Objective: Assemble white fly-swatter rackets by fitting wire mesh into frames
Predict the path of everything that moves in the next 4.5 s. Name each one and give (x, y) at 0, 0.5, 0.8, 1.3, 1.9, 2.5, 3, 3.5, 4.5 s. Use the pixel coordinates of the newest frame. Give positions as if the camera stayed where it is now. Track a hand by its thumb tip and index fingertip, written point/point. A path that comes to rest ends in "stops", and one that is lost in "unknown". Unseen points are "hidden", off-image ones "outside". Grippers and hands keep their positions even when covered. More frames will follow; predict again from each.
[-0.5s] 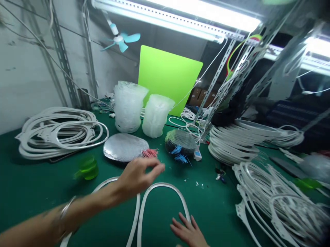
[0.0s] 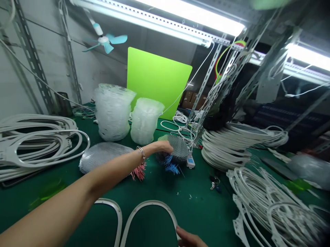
white oval racket frame: hidden (151, 229) (151, 229) (151, 229) (151, 229) (151, 229) outside outside outside
wire mesh with blue lead: hidden hidden hidden (178, 146) (180, 129) (173, 212) (167, 229) (165, 228) outside
left hand: (173, 153)/(171, 152) (173, 150)/(170, 151) (172, 149)/(168, 150) (176, 146)/(174, 144) (170, 137)/(169, 144) outside/(132, 236) outside outside/(137, 231) (127, 222)/(126, 208)

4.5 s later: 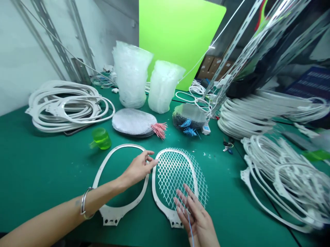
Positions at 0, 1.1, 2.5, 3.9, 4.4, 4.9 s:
clear ribbed plastic spacer: hidden hidden hidden (165, 64) (182, 37) (187, 176)
left hand: (159, 160)/(155, 154) (174, 180)/(177, 171) outside unknown
right hand: (189, 191)/(187, 185) (181, 189)/(178, 190) (176, 213)/(169, 177) (170, 57)/(173, 57) (179, 53)/(182, 54) (185, 196)/(188, 204)

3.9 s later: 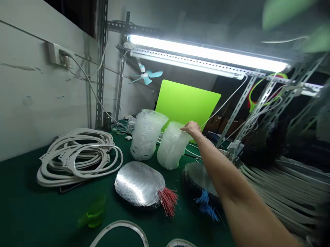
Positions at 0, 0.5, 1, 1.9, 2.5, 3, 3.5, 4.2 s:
clear ribbed plastic spacer: (178, 128) (195, 118) outside outside outside outside outside outside
right hand: (183, 124)/(186, 124) (193, 127)/(195, 128) outside outside outside outside unknown

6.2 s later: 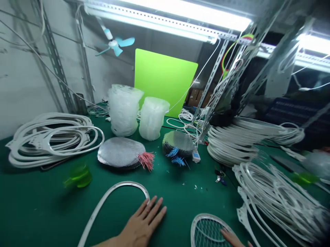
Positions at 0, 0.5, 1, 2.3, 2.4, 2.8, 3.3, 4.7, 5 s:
white oval racket frame: (116, 220) (127, 207) (127, 207) (123, 235) (125, 229) stops
wire mesh with blue lead: hidden (184, 140) (185, 140) (153, 218) (139, 226) (130, 226) (130, 224) (133, 222) (131, 220)
left hand: outside/(168, 210) (180, 143)/(177, 141) (187, 132)/(184, 139) outside/(103, 211) (82, 236)/(88, 203) (81, 223)/(87, 213) (92, 222)/(96, 218) (120, 235)/(128, 206) (119, 232)/(126, 203)

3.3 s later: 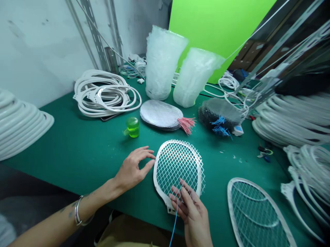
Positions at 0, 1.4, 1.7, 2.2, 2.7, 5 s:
left hand: (154, 161)/(155, 160) (170, 174)/(174, 158) (170, 172)/(172, 155) (174, 235)/(181, 231) (178, 221)/(181, 228) unknown
right hand: (183, 185)/(182, 181) (193, 201)/(190, 197) (170, 198)/(169, 169) (174, 200)/(170, 169) (173, 200)/(170, 168) (185, 44)/(184, 49)

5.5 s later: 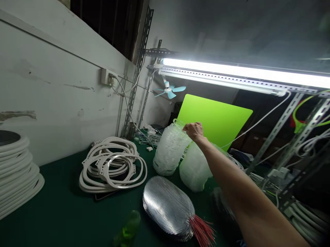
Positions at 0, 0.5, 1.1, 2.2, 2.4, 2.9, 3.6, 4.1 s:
clear ribbed plastic spacer: (183, 126) (203, 156) outside outside outside outside outside outside
right hand: (183, 130)/(185, 127) (202, 176)/(197, 171) unknown

